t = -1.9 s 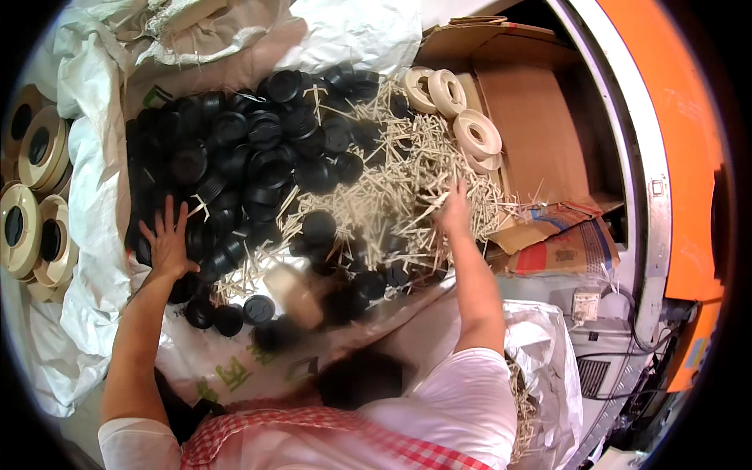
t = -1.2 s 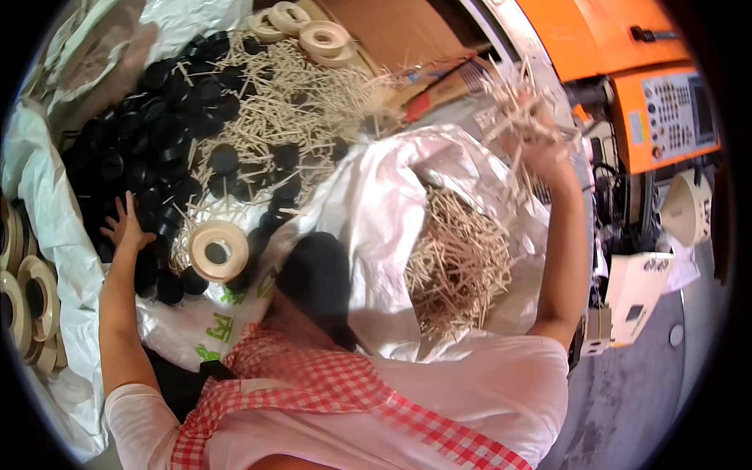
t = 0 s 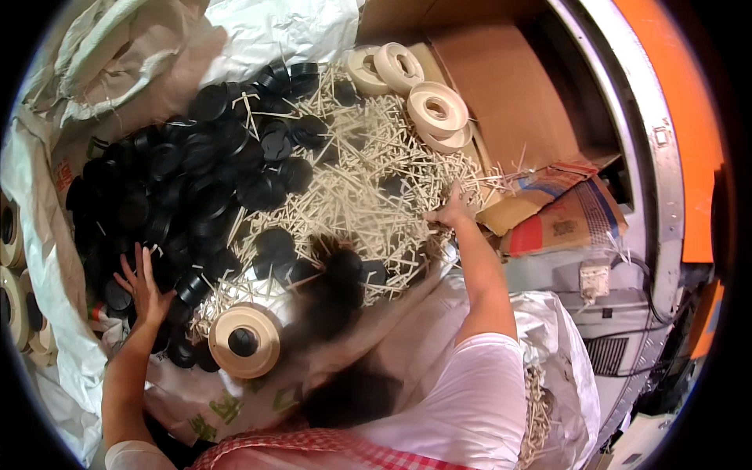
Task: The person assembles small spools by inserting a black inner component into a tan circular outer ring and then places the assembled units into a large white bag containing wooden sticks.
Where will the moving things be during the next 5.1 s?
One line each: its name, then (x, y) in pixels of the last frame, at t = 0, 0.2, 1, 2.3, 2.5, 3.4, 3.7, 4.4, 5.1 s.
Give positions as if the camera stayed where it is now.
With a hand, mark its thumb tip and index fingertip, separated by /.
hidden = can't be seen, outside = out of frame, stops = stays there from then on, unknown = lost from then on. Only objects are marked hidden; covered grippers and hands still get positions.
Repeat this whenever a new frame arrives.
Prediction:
bunch of tan sticks: (447, 194) (447, 194) (438, 187) (438, 187) (463, 173) hidden hidden hidden hidden
pair of stacked tan rings: (438, 114) (438, 114) (438, 114) (438, 114) (438, 114) (438, 114) (438, 114) (438, 130) (219, 362)
right hand: (426, 216)/(459, 180) (420, 211)/(452, 176) (431, 207)/(441, 175) (445, 193)/(452, 160) (461, 188)/(470, 149) (579, 408)/(595, 381) (451, 261)/(452, 227) (412, 153)/(422, 125) (383, 154)/(403, 113)

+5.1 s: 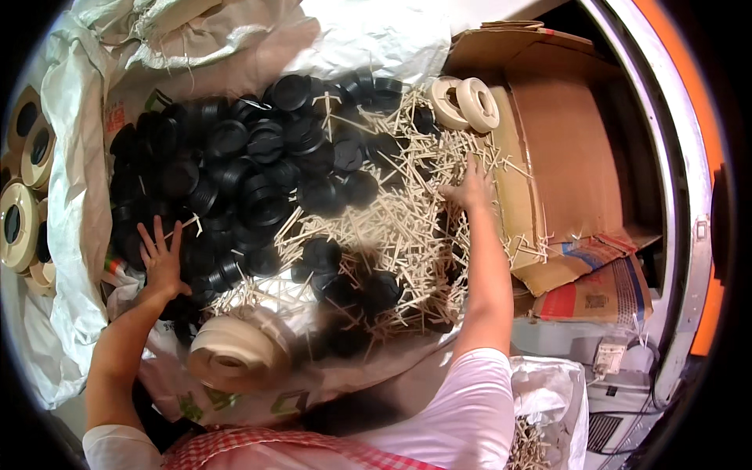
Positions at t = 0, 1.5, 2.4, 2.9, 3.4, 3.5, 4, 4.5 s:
bunch of tan sticks: (464, 170) (452, 170) (582, 275) hidden hidden hidden hidden hidden
left hand: (188, 294)/(174, 221) (189, 296)/(175, 223) (193, 284)/(189, 213) (188, 281)/(194, 214) (180, 261)/(196, 224) (181, 264)/(196, 226) (178, 267)/(193, 224) (179, 259)/(196, 224)
right hand: (444, 189)/(472, 153) (431, 191)/(463, 171) (579, 280)/(590, 243) outside/(583, 444) (370, 266)/(388, 198) (360, 258)/(382, 194) (365, 252)/(370, 203) (370, 253)/(371, 223)

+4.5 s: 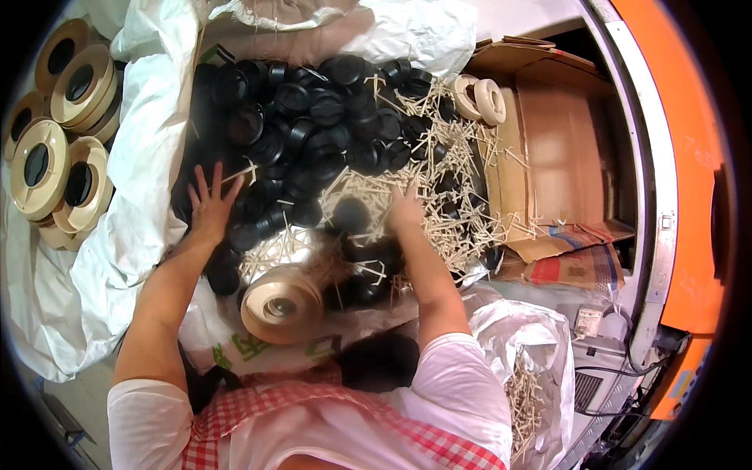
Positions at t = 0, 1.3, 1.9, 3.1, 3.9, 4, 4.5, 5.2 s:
bunch of tan sticks: (394, 202) (523, 430) hidden hidden hidden hidden hidden hidden
bunch of tan sticks: hidden hidden (444, 247) (424, 239) (569, 274) (598, 340) (516, 424) hidden
white woven bag of sticks: (526, 376) (526, 376) (526, 376) (526, 376) (526, 376) (526, 376) (526, 376) (472, 432)
right hand: (394, 215)/(396, 189) (550, 422)/(575, 398) (449, 264)/(466, 244) (414, 250)/(437, 233) (587, 282)/(583, 261) (614, 345)/(613, 319) (509, 443)/(556, 410) unknown

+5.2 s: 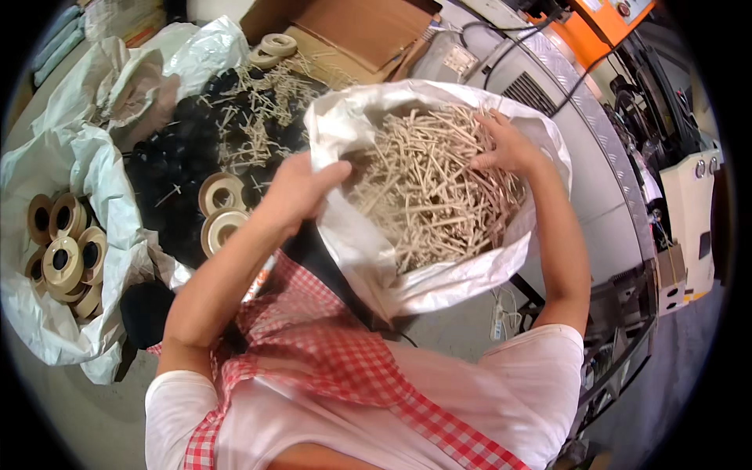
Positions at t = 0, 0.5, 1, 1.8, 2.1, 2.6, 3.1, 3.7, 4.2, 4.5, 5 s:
white woven bag of sticks: (435, 194) (413, 116) stops
bunch of tan sticks: hidden hidden (262, 122) (250, 141) (245, 142) (258, 145) stops
left hand: (346, 163)/(343, 173) (293, 199)/(295, 195) (221, 219)/(215, 204) (224, 221)/(219, 208) (233, 232)/(224, 208) (229, 232)/(227, 211) stops

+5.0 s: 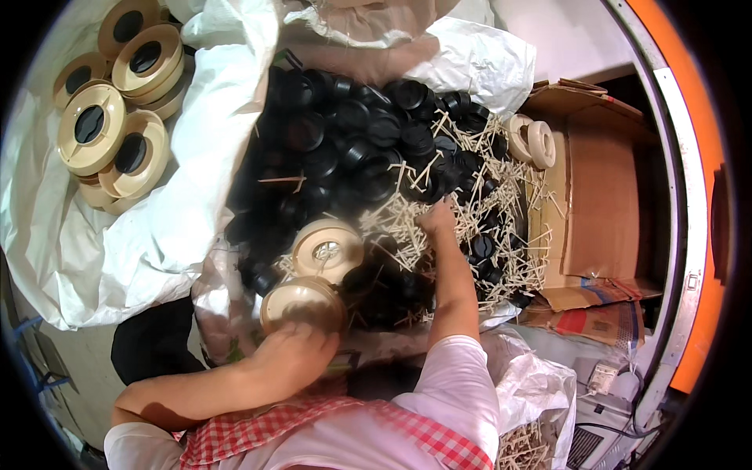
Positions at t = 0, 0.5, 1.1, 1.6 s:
bunch of tan sticks: (421, 217) (446, 222) (490, 225) (598, 467)
left hand: (314, 360)/(331, 335) (308, 349)/(315, 335) (304, 328)/(310, 314) (295, 349)/(310, 328)
right hand: (420, 218)/(441, 197) (448, 221)/(460, 208) (500, 244)/(515, 193) outside/(614, 441)

